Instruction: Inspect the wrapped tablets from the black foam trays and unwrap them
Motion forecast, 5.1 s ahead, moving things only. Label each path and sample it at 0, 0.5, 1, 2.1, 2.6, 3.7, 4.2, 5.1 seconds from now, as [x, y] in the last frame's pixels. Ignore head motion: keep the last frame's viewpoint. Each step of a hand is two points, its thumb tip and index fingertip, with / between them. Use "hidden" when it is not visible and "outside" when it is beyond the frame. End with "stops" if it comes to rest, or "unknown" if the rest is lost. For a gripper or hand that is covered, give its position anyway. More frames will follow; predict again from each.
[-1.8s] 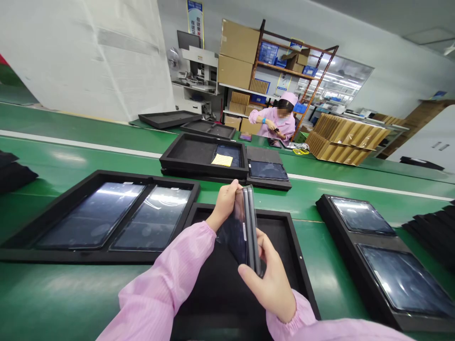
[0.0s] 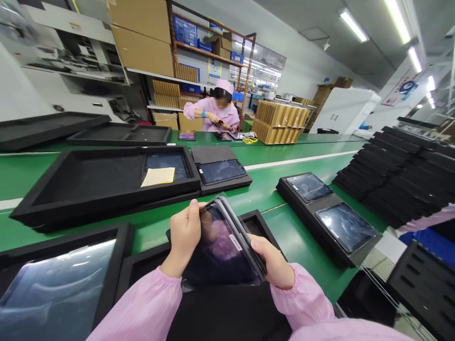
grey tablet: [216, 248] [215, 253] [219, 250] [215, 250] [214, 255] [223, 293] [228, 306] [208, 282]
grey tablet: [242, 237] [240, 244] [242, 238] [238, 238] [239, 242] [252, 289] [247, 279] [220, 271]
left hand: [196, 201]/[210, 210] [196, 202]/[211, 211] [199, 201]/[208, 214] [196, 201]/[204, 217] [195, 203]/[205, 217] [210, 218]/[223, 236] [184, 224]/[198, 232] [181, 205]/[195, 205]
right hand: [246, 239]/[221, 246] [244, 247]/[217, 256] [252, 258]/[222, 248] [249, 268]/[217, 249] [250, 276]/[216, 255] [246, 321]/[222, 279] outside/[225, 315] outside/[220, 281]

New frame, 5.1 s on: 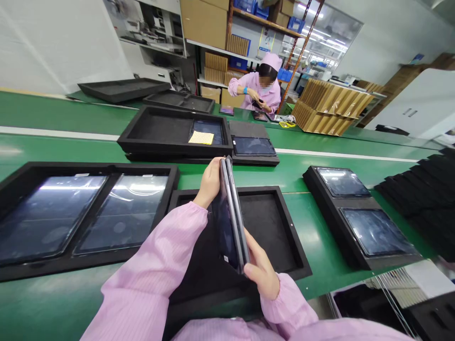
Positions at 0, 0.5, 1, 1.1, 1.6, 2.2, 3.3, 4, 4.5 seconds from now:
grey tablet: [227, 218] [228, 219] [231, 226] [231, 226] [234, 231] [233, 228] [235, 242] [243, 250] [244, 253]
grey tablet: [237, 214] [240, 216] [246, 223] [246, 223] [251, 229] [247, 227] [247, 243] [254, 251] [254, 254]
left hand: [217, 156]/[226, 163] [219, 157]/[228, 163] [226, 161]/[237, 167] [229, 162]/[238, 168] [232, 163]/[242, 170] [230, 161]/[239, 166] [247, 192]/[249, 173] [251, 229]/[258, 185] [258, 224]/[263, 191]
right hand: [243, 267]/[236, 222] [253, 247]/[238, 226] [256, 253]/[245, 230] [256, 254]/[245, 230] [255, 250]/[242, 229] [252, 244]/[236, 226] [245, 215]/[245, 187] [254, 224]/[256, 188] [252, 218]/[259, 192]

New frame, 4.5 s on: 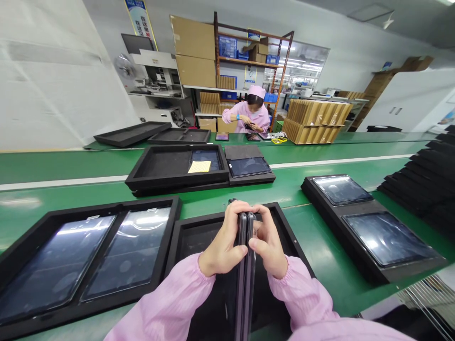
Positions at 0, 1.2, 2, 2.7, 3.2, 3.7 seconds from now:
grey tablet: [240, 277] [236, 252] [234, 250] [237, 251] [236, 253] [224, 247]
grey tablet: [250, 277] [246, 248] [244, 248] [252, 250] [247, 238] [237, 241]
left hand: [249, 246]/[253, 212] [215, 190]/[229, 210] [224, 185]/[235, 207] [217, 197]/[221, 198] [212, 179]/[217, 197] [208, 172]/[220, 196]
right hand: [245, 240]/[250, 213] [236, 289]/[243, 239] [251, 266]/[237, 235] [237, 297]/[241, 247] [241, 310]/[244, 311] [237, 293]/[245, 295]

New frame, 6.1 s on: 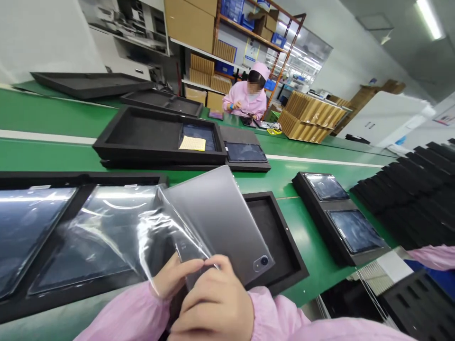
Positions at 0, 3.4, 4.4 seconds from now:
grey tablet: hidden [206, 250] [195, 262]
grey tablet: [219, 225] [268, 237] [268, 237]
left hand: [205, 260]/[204, 256] [184, 262]/[183, 253] [183, 256]/[187, 246]

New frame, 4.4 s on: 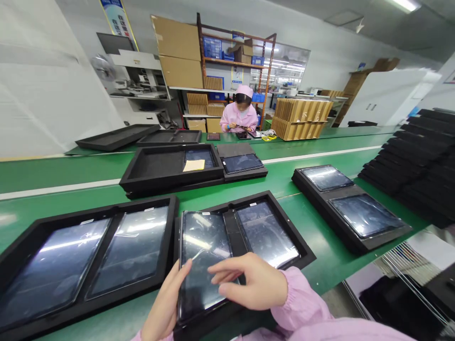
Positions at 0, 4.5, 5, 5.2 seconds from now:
grey tablet: [205, 262] [364, 206] stops
black foam tray: [238, 246] [357, 198] [342, 188] [342, 188]
black foam tray: [96, 258] hidden [210, 252] [221, 253]
right hand: [220, 286]/[202, 274] [337, 234]/[360, 224] [260, 247]/[260, 229] [273, 240]/[269, 227]

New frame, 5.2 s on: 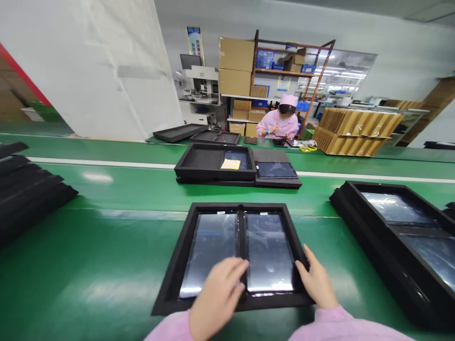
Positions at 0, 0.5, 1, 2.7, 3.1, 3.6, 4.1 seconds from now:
black foam tray: [240, 254] [254, 263] stops
clear screen film with white label: [211, 251] [211, 251] [213, 234] [214, 274] [217, 221] [212, 228] [233, 239]
left hand: [237, 286]/[246, 265] [197, 278]/[194, 257] [199, 283]/[193, 250] [197, 290]/[185, 249] [210, 245]/[197, 216] [208, 245]/[201, 218] [235, 288]/[253, 268]
right hand: [297, 260]/[294, 245] [262, 239]/[261, 230] [235, 229]/[241, 220] [261, 320]/[249, 323] [224, 213]/[221, 210] [247, 212]/[242, 209] [292, 216]/[287, 218]

